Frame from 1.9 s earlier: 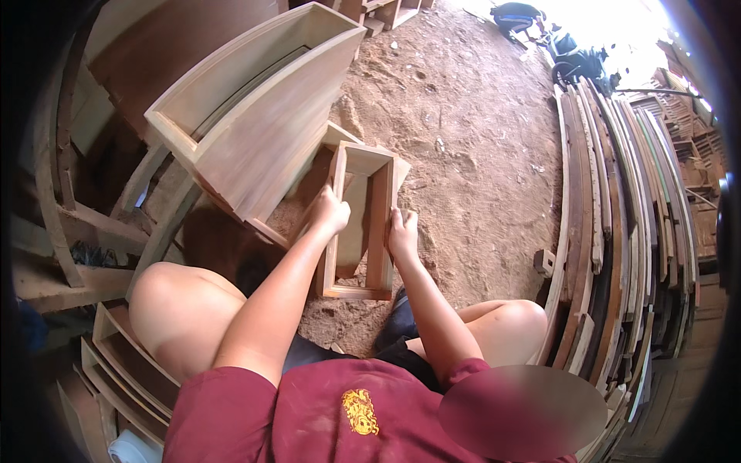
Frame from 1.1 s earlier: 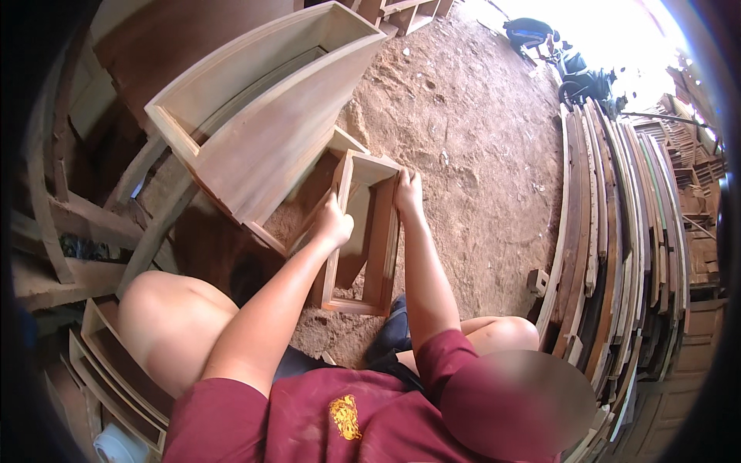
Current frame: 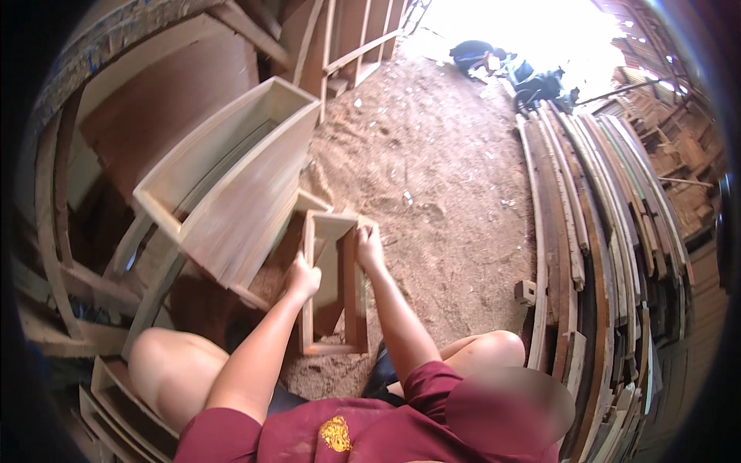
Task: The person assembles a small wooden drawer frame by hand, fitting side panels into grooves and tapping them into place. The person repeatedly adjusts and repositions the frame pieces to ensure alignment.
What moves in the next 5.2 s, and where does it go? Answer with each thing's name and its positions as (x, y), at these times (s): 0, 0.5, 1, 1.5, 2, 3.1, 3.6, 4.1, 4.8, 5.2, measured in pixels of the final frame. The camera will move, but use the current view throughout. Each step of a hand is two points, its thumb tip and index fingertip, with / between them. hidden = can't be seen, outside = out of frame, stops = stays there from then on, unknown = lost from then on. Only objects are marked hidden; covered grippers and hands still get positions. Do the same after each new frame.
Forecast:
folded piece of sandpaper: (360, 233) (369, 228) (369, 215) (376, 221) (376, 229) (368, 228) (374, 230) (372, 227) (374, 229) (367, 226)
right hand: (361, 226)/(366, 228) (371, 220)/(374, 222) (373, 211)/(376, 203) (378, 215)/(376, 213) (375, 221)/(379, 217) (366, 226)/(375, 225) (374, 221)/(378, 225) (371, 220)/(376, 229) (375, 222)/(380, 231) (368, 219)/(372, 215)

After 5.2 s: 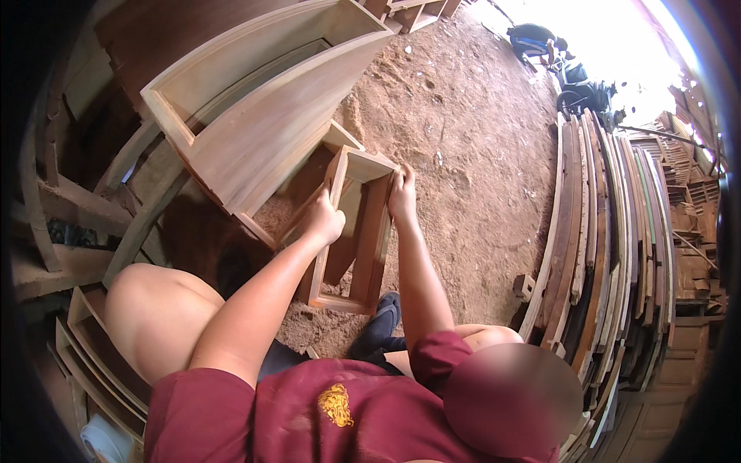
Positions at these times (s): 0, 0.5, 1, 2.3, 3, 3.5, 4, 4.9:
folded piece of sandpaper: (395, 176) (390, 180) (398, 172) (421, 209) (393, 176) (393, 180) (407, 165) (397, 197)
right hand: (399, 169)/(401, 166) (394, 175)/(402, 167) (402, 163)/(412, 159) (437, 189)/(435, 178) (397, 173)/(406, 168) (398, 172)/(407, 166) (406, 163)/(415, 154) (398, 189)/(398, 191)

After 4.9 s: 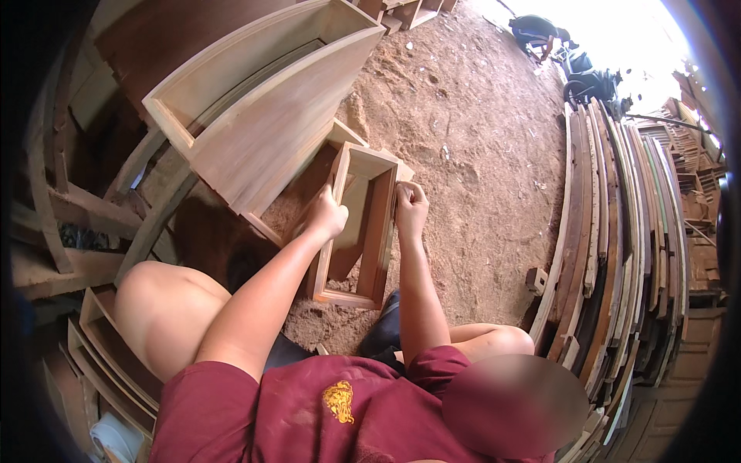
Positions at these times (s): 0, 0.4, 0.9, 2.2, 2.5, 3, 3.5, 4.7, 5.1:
folded piece of sandpaper: (401, 191) (399, 196) (401, 165) (404, 166) (402, 165) (408, 163) (402, 163) (398, 191) (402, 165)
right hand: (402, 184)/(402, 186) (400, 194)/(402, 187) (403, 166)/(406, 160) (401, 168)/(405, 161) (402, 165)/(405, 160) (404, 164)/(406, 159) (402, 165)/(404, 160) (398, 186)/(402, 177) (398, 166)/(402, 160)

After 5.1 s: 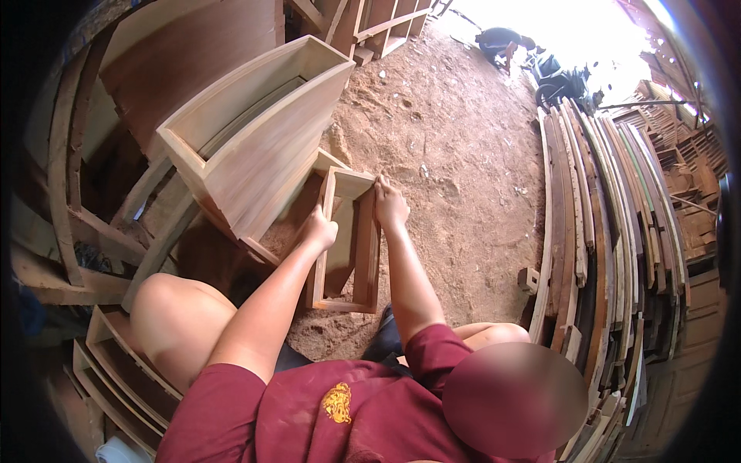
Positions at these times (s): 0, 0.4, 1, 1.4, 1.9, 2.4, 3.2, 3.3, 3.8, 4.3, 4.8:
folded piece of sandpaper: (379, 184) (374, 181) (376, 201) (374, 198) (373, 203) (368, 201) (374, 192) (373, 202) (370, 192) (374, 195) (380, 187)
right hand: (375, 185)/(378, 180) (376, 185)/(379, 182) (375, 193)/(380, 193) (372, 195)/(376, 189) (372, 201)/(378, 194) (367, 201)/(372, 194) (372, 195)/(377, 188) (371, 199)/(375, 192) (370, 196)/(375, 187) (374, 194)/(378, 188) (376, 188)/(380, 184)

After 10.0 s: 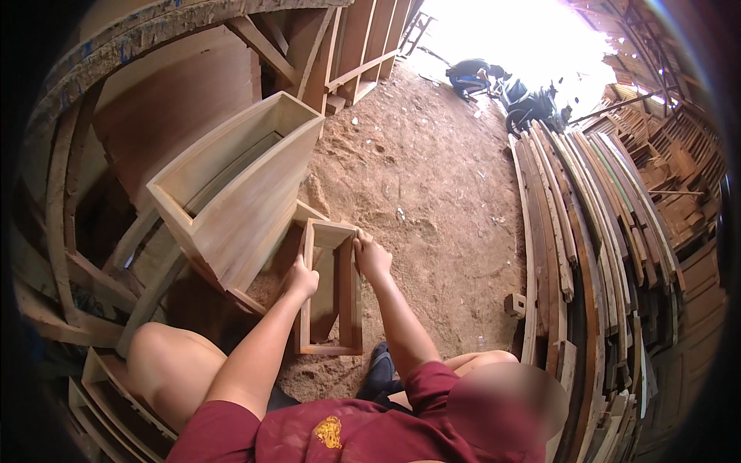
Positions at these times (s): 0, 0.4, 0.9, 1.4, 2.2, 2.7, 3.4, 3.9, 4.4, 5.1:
folded piece of sandpaper: (358, 237) (365, 231) (357, 228) (367, 227) (365, 235) (359, 235) (366, 223) (364, 226) stops
right hand: (357, 240)/(362, 235) (362, 231)/(366, 226) (355, 230)/(360, 223) (364, 225)/(368, 222) (362, 233)/(366, 229) (357, 235)/(360, 230) (365, 223)/(368, 219) (359, 226)/(363, 223) stops

